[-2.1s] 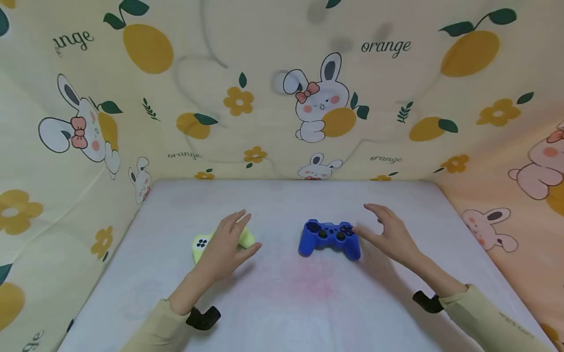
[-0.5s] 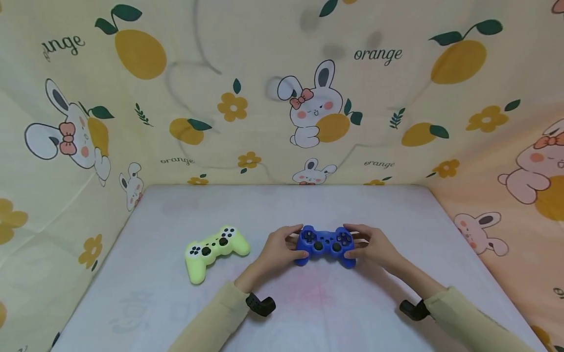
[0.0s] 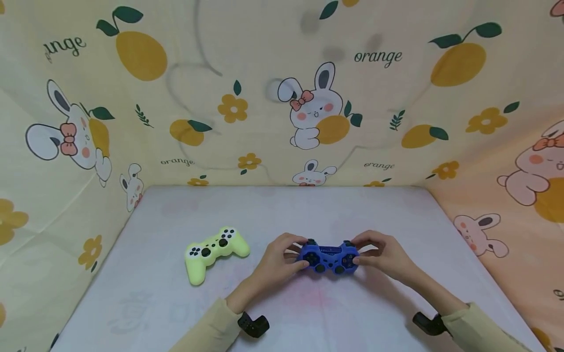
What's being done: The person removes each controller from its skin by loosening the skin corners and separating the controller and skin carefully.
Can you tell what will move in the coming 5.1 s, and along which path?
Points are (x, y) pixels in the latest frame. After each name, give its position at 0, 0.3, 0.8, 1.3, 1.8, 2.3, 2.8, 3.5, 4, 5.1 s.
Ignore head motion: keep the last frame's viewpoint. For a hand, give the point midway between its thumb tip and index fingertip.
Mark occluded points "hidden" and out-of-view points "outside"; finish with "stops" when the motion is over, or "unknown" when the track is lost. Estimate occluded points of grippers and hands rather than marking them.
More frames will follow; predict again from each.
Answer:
dark blue game controller: (327, 254) (330, 256) (332, 262) stops
blue silicone controller skin: (327, 260) (330, 263) (333, 268) (335, 271) stops
left hand: (313, 253) (312, 256) (334, 263) (332, 264) stops
right hand: (358, 252) (360, 255) (358, 257) (347, 263) (350, 267) (347, 269) (350, 267) (350, 267) (348, 268) (348, 262)

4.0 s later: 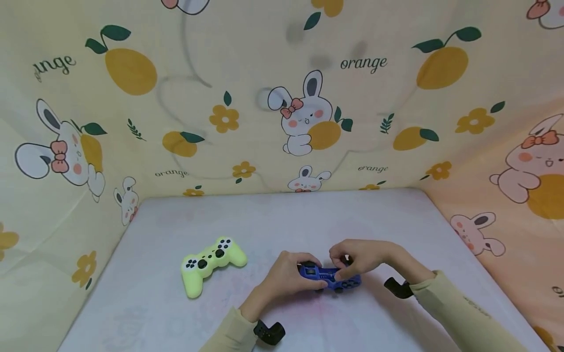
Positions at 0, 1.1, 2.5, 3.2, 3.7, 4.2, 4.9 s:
right hand: (345, 273) (344, 266) (364, 261) (374, 270) (370, 271) (369, 269) (352, 265)

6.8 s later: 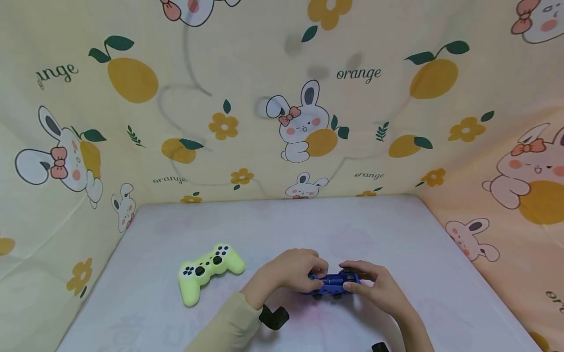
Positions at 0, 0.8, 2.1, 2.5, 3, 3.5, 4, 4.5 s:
left hand: (324, 281) (319, 279) (312, 282) (312, 282) (307, 283) (303, 284) (310, 280) (309, 278)

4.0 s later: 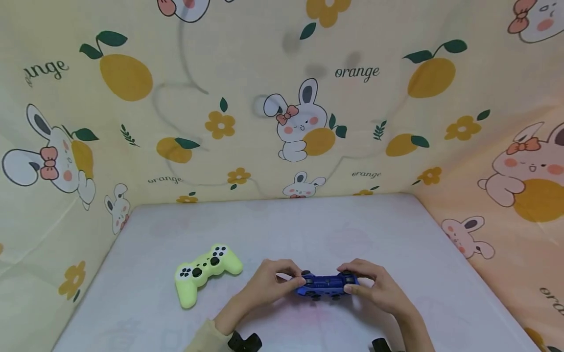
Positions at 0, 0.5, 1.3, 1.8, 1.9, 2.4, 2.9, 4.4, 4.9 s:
blue silicone controller skin: (325, 290) (325, 290) (326, 290) (322, 290) (323, 291) (323, 289) (324, 287) (324, 280) (324, 279)
left hand: (309, 280) (308, 278) (306, 274) (296, 272) (295, 276) (299, 276) (303, 269) (309, 269) (309, 268)
right hand: (347, 279) (347, 279) (348, 279) (347, 281) (346, 281) (347, 280) (346, 274) (348, 266) (348, 264)

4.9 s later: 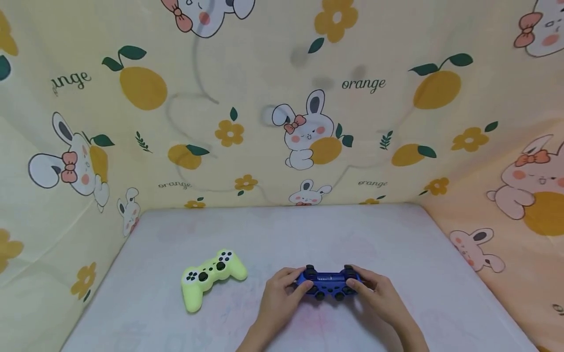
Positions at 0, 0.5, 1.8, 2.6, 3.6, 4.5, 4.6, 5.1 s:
dark blue game controller: (329, 280) (328, 279) (327, 273) (324, 263) stops
blue silicone controller skin: (329, 286) (328, 286) (327, 280) (324, 270) stops
left hand: (314, 275) (314, 274) (312, 267) (309, 260) (305, 265) stops

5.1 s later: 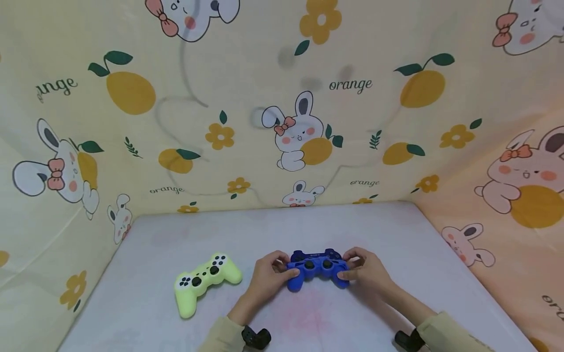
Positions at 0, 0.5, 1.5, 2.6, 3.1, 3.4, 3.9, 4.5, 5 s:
right hand: (346, 267) (345, 268) (346, 273) (347, 271) (347, 265) (345, 256) (337, 254) (331, 259) (329, 257)

